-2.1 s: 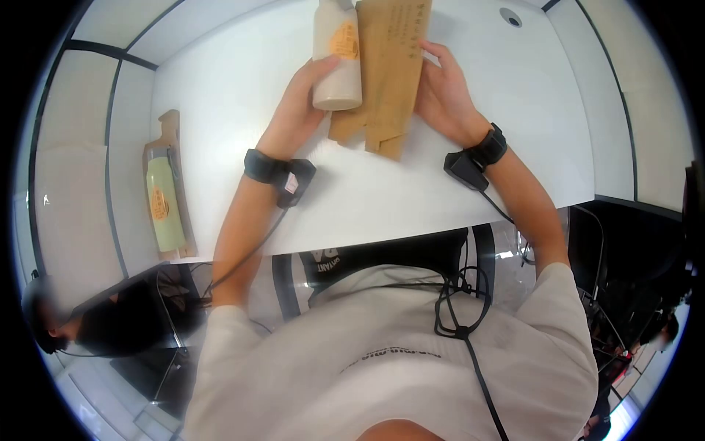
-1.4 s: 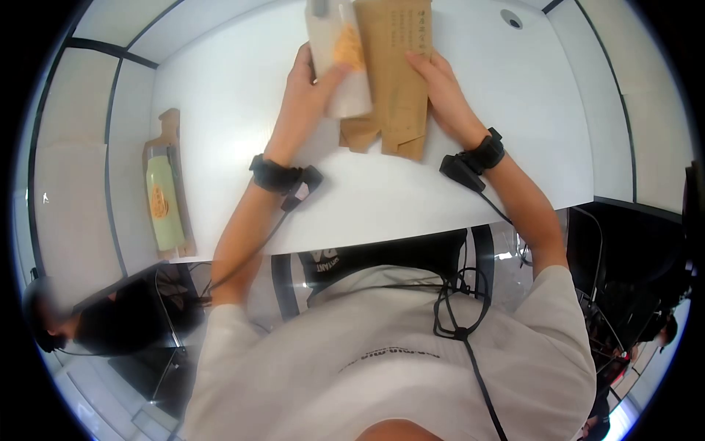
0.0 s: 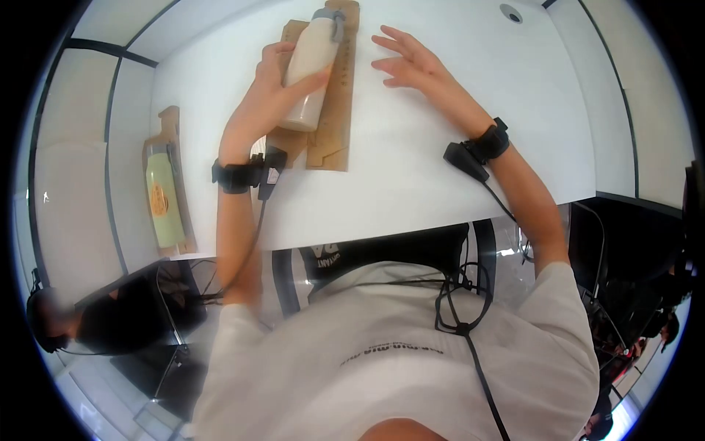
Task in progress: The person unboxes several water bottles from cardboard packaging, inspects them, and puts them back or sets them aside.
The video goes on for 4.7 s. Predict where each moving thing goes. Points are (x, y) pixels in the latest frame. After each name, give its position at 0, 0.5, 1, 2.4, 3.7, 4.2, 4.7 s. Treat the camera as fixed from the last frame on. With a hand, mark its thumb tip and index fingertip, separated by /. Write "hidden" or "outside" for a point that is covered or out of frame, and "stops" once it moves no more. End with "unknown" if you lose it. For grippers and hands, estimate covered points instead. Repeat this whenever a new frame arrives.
beige water bottle: (312, 68) (221, 132) (209, 131) (218, 128) stops
flattened brown cardboard packaging: (334, 94) (247, 145) (232, 140) (236, 146) stops
brown printed cardboard box: hidden hidden hidden hidden hidden (133, 318) (335, 67)
left hand: (323, 73)/(292, 44) (229, 142)/(202, 128) (196, 152)/(172, 140) unknown
right hand: (390, 66)/(382, 30) (382, 65)/(373, 44) (381, 65)/(370, 46) (383, 59)/(373, 47) (383, 62)/(375, 49) (383, 64)/(373, 49) (396, 50)/(371, 48)

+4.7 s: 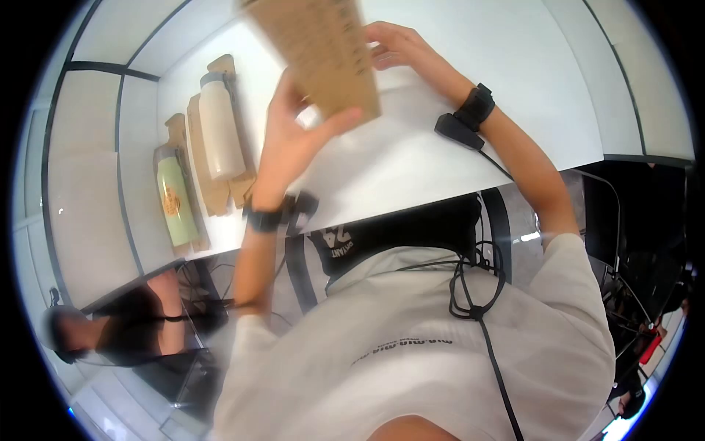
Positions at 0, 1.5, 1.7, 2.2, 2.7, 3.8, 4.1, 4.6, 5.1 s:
brown printed cardboard box: (317, 53) (369, 44) (369, 44) (366, 44) (348, 59) (346, 68) (350, 46) (351, 68) (354, 72)
left hand: (359, 111)/(325, 68) (353, 46)/(360, 57) (349, 44)/(347, 42) (339, 40)/(330, 32) (330, 36)/(308, 28) (275, 31)/(305, 31) (280, 38)/(267, 33) (261, 27)/(278, 19) (277, 32)/(286, 34)
right hand: (374, 32)/(354, 35) (372, 41)/(362, 27) (373, 39)/(363, 29) (370, 37)/(359, 30) (357, 60)/(350, 52) (375, 84)/(360, 51) (371, 61)/(361, 42) (371, 75)/(358, 50) (370, 79)/(356, 53)

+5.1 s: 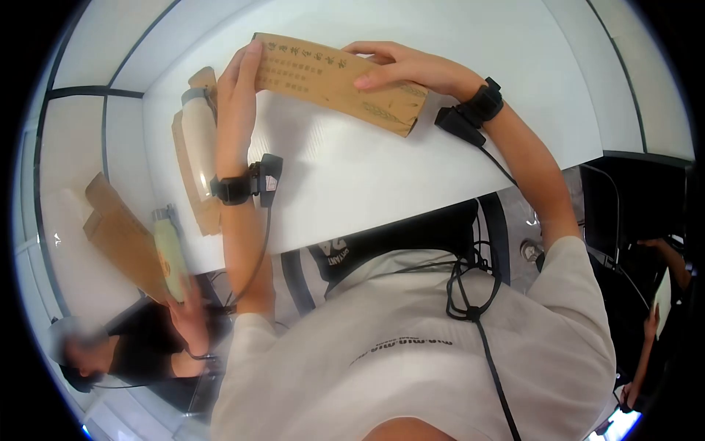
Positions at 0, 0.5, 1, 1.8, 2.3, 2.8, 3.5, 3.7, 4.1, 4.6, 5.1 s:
beige water bottle: (201, 143) (201, 143) (190, 146) (151, 203) (153, 200) (152, 202) (169, 217) stops
flattened brown cardboard packaging: (192, 182) (192, 182) (193, 194) (162, 144) (162, 144) (163, 146) (185, 215) stops
brown printed cardboard box: (338, 80) (336, 80) (334, 78) (333, 79) (332, 79) (333, 81) (344, 79) (357, 71) (342, 55) (325, 49) (325, 39)
left hand: (251, 44)/(263, 44) (239, 45)/(259, 47) (225, 103)/(230, 77) (170, 165)/(177, 126) (173, 172)/(179, 131) (174, 174)/(179, 132) (278, 50)/(281, 37) (290, 70)/(289, 47) (260, 56)/(283, 53) (246, 54)/(265, 54) (250, 56)/(272, 50)
right hand: (356, 88)/(340, 57) (357, 90)/(341, 58) (357, 84)/(344, 58) (357, 85)/(347, 52) (357, 84)/(344, 54) (356, 86)/(344, 60) (368, 75)/(354, 56) (379, 53)/(355, 55) (395, 3)/(364, 24) (372, 16)/(363, 18) outside/(371, 16)

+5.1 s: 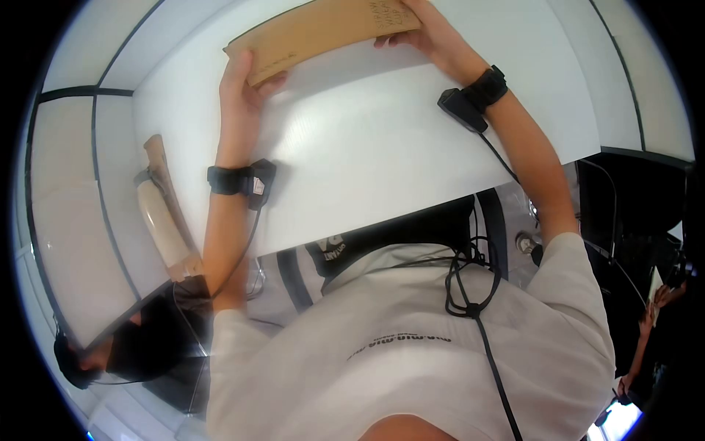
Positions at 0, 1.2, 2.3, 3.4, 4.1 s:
brown printed cardboard box: (322, 31) (316, 27) (314, 22) (295, 64) (300, 60)
left hand: (243, 50)/(265, 43) (239, 49)/(254, 37) (232, 50)/(254, 46) (217, 48)/(252, 37) (219, 47)/(254, 39)
right hand: outside/(369, 8) outside outside (367, 60)/(331, 30) (362, 26)/(341, 31)

